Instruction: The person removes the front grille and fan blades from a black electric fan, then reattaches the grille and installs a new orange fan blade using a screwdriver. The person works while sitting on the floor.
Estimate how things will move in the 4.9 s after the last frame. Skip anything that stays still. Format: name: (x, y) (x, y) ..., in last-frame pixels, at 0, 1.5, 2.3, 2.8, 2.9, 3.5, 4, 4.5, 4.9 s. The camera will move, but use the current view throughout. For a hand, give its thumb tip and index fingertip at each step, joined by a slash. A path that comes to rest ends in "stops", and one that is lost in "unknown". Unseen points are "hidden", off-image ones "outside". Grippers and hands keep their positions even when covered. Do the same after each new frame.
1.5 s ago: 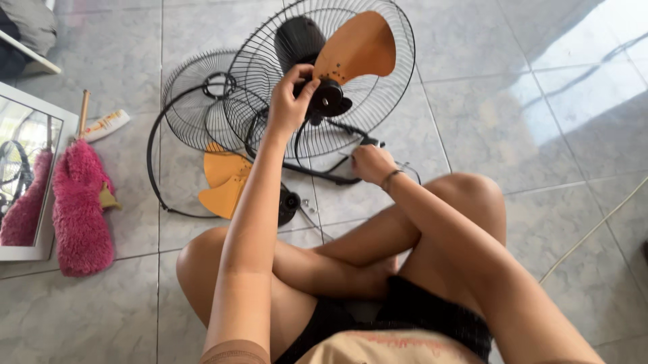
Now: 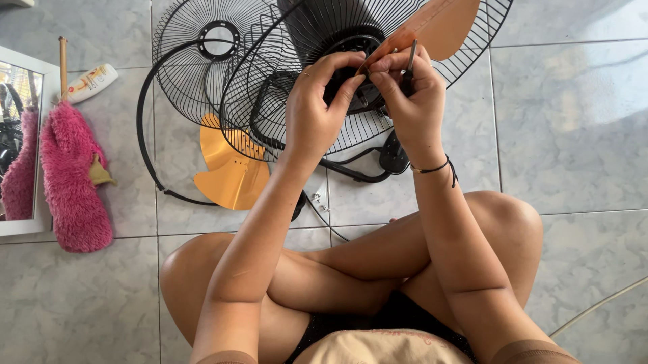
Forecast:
black-handled screwdriver: (409, 71) (405, 74) (406, 80) (400, 83) (407, 83) (408, 72) (404, 76) (405, 73) (408, 88)
single orange fan blade: (433, 26) (433, 31) (428, 35) (425, 37) (425, 37) (425, 36) (424, 35) (425, 38) (418, 41)
right hand: (376, 74)/(380, 71) (376, 75)/(386, 73) (374, 76)/(382, 73) (373, 85)/(378, 79) (376, 82)/(381, 75) (367, 79)/(381, 74) (368, 77)/(379, 71) (369, 77)/(381, 68) (409, 100)/(413, 78)

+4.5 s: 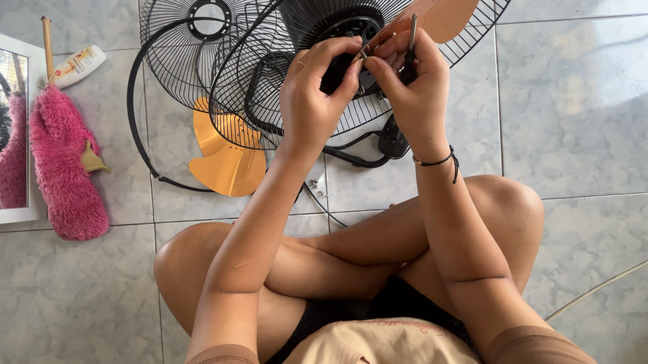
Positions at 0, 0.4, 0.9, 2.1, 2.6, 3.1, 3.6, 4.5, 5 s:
black-handled screwdriver: (410, 55) (414, 72) (402, 94) (402, 84) (395, 85) (401, 86) (390, 98) stops
single orange fan blade: (433, 15) (426, 19) (429, 24) (410, 21) (409, 18) (413, 15) (412, 7) (408, 10) (413, 13)
left hand: (357, 63)/(355, 46) (356, 61)/(354, 45) (358, 66)/(355, 50) (348, 59)/(344, 44) (349, 59)/(345, 43) (346, 61)/(342, 48) (344, 64)/(339, 47) (351, 63)/(340, 42) (355, 65)/(346, 46)
right hand: (371, 59)/(384, 50) (414, 85)/(420, 61) (400, 100)/(404, 84) (414, 97)/(429, 97) (412, 106)/(419, 89) (420, 103)/(436, 99) (402, 113)/(418, 110) (400, 113)/(411, 102) (396, 116)/(416, 99)

